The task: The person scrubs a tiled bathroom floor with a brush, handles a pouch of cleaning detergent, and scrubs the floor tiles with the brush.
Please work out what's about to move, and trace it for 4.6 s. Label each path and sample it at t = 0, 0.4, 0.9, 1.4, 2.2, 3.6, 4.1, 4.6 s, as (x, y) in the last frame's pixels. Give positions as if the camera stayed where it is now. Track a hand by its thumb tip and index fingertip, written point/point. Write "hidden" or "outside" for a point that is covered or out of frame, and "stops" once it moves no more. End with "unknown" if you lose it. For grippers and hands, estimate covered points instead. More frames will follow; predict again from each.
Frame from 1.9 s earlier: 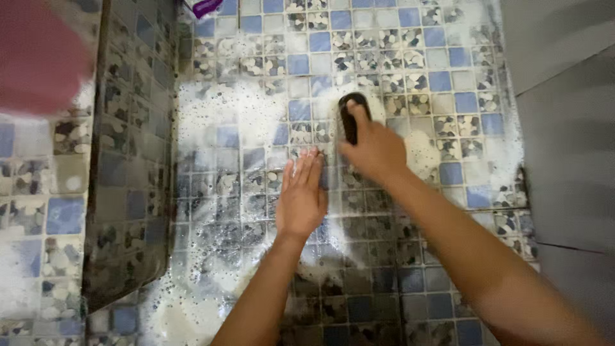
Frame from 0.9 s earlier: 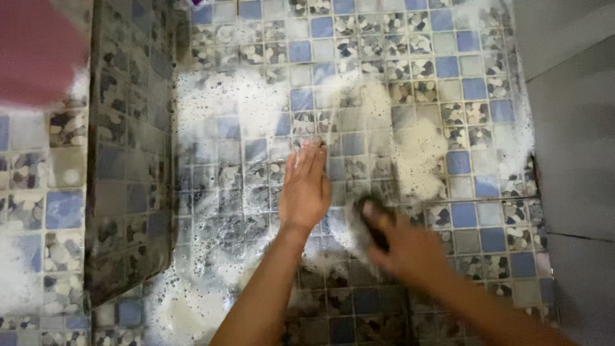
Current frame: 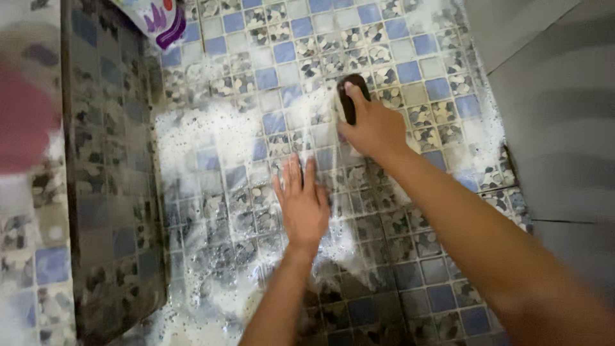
black scrub brush with white bristles: (353, 100) (375, 246) (367, 190) (354, 111) (360, 155) (366, 221) (358, 129) (356, 131)
left hand: (318, 184)/(309, 157) (330, 189)/(324, 160) (328, 192)/(323, 164) (328, 193)/(324, 163) (330, 190)/(324, 161) (328, 185)/(320, 156) stops
right hand: (344, 131)/(352, 92) (368, 279)/(363, 229) (357, 219)/(363, 174) (341, 138)/(351, 96) (354, 181)/(360, 137) (364, 252)/(361, 202) (350, 160)/(358, 116) (346, 157)/(355, 116)

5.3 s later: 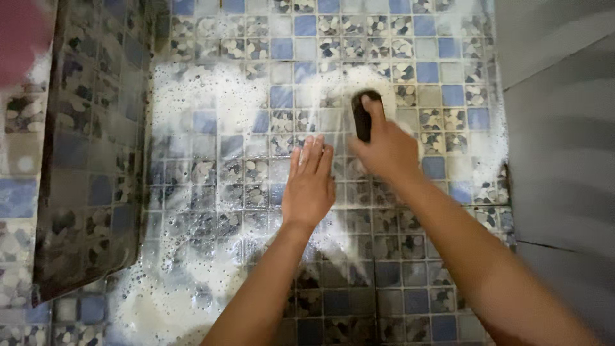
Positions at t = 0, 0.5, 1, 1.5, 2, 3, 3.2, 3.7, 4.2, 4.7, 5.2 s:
black scrub brush with white bristles: (367, 116) (390, 190) (413, 231) (408, 130) (403, 134) (404, 196) (405, 230) (404, 182) (408, 109) (417, 181) (437, 248)
left hand: (328, 176)/(328, 147) (327, 176)/(327, 147) (332, 173)/(330, 145) (366, 167)/(360, 137) (363, 168)/(359, 140) (364, 172)/(362, 143) (363, 173)/(363, 144) (364, 175)/(362, 143) (365, 173)/(364, 144) (365, 172)/(364, 145) (370, 173)/(367, 145)
right hand: (351, 139)/(368, 99) (377, 211)/(392, 177) (399, 245)/(415, 204) (387, 149)/(414, 114) (384, 152)/(406, 121) (387, 219)/(404, 176) (388, 252)/(402, 207) (388, 204)/(405, 163) (390, 133)/(410, 95) (401, 202)/(419, 164) (414, 262)/(440, 214)

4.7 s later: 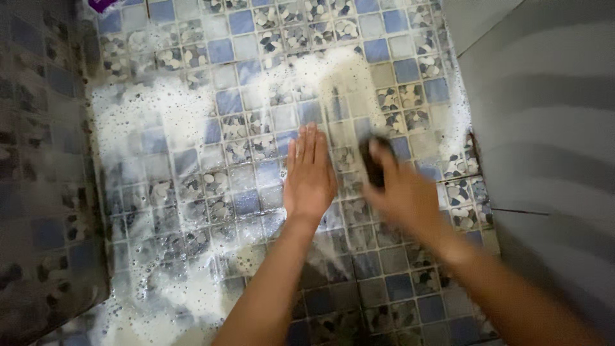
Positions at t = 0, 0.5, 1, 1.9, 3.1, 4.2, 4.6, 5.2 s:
black scrub brush with white bristles: (379, 161) (407, 227) (383, 92) (397, 212) (382, 72) (412, 210) (395, 85) (392, 87)
left hand: (325, 162)/(319, 133) (331, 162)/(322, 133) (340, 163)/(331, 132) (346, 162)/(340, 129) (347, 159)/(339, 128) (365, 165)/(359, 133) stops
right hand: (366, 185)/(378, 143) (387, 244)/(405, 192) (366, 116)/(386, 75) (380, 239)/(394, 186) (366, 98)/(382, 51) (392, 236)/(411, 187) (376, 111)/(397, 72) (372, 113)/(396, 74)

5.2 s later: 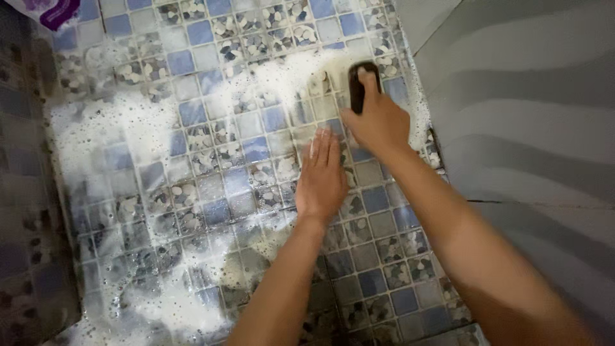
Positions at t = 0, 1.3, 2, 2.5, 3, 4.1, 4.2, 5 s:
black scrub brush with white bristles: (363, 88) (372, 136) (382, 152) (409, 189) (390, 72) (434, 212) (424, 187) (426, 141)
left hand: (339, 170)/(333, 135) (329, 164)/(325, 135) (342, 168)/(336, 135) (347, 167)/(342, 137) (357, 162)/(350, 131) (365, 156)/(359, 125) (364, 155)/(358, 126) (374, 160)/(371, 129)
right hand: (345, 115)/(367, 75) (361, 159)/(376, 123) (365, 170)/(383, 134) (391, 211)/(412, 169) (370, 95)/(390, 56) (410, 223)/(435, 185) (405, 209)/(428, 172) (398, 156)/(430, 124)

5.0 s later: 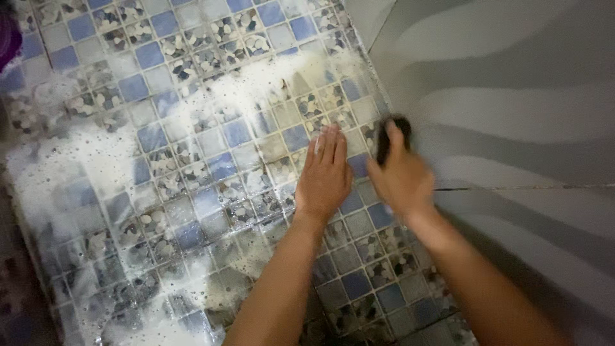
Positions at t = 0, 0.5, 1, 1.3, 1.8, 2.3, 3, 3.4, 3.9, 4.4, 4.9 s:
black scrub brush with white bristles: (393, 141) (416, 189) (378, 100) (425, 211) (390, 123) (386, 116) (400, 146) (388, 180) (274, 207) (252, 222) (329, 202)
left hand: (346, 165)/(339, 134) (347, 163)/(342, 134) (345, 163)/(341, 134) (345, 162)/(339, 133) (347, 164)/(339, 134) (347, 163)/(340, 133) (344, 168)/(337, 141) (310, 222)/(306, 193) (161, 318)/(166, 278) (139, 334)/(127, 300) outside
right hand: (368, 159)/(396, 123) (394, 208)/(420, 171) (359, 124)/(383, 85) (401, 228)/(432, 191) (369, 149)/(394, 108) (368, 138)/(391, 100) (381, 170)/(409, 134) (371, 215)/(395, 180) (256, 277)/(256, 229) (198, 314)/(220, 264) (261, 284)/(291, 243)

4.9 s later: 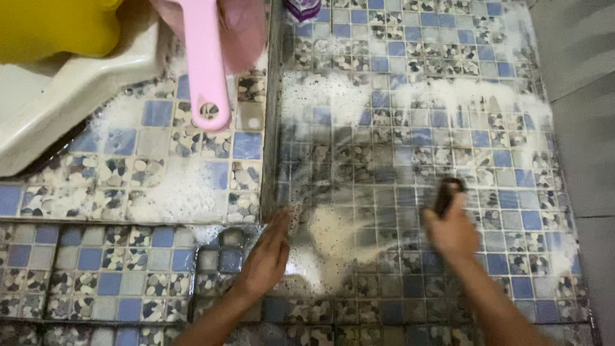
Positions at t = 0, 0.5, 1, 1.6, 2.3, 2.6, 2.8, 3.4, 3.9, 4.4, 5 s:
black scrub brush with white bristles: (449, 198) (351, 211) (291, 249) (371, 236) (333, 216) (349, 212) (353, 208) (356, 197) stops
left hand: (285, 241)/(285, 211) (270, 251)/(272, 222) (272, 259)/(277, 229) (312, 250)/(319, 221) (316, 241)/(317, 209) (330, 233)/(334, 205) (336, 230)/(340, 204) (340, 136)/(340, 132) (330, 26)/(325, 12) (329, 22)/(329, 20) (382, 4)/(383, 6)
right hand: (421, 210)/(449, 191) (331, 232)/(346, 200) (284, 271)/(295, 233) (349, 247)/(376, 213) (344, 216)/(346, 198) (369, 208)/(363, 205) (374, 203)/(373, 203) (363, 115)/(358, 117) outside (393, 7)/(385, 14) (412, 31)/(410, 40)

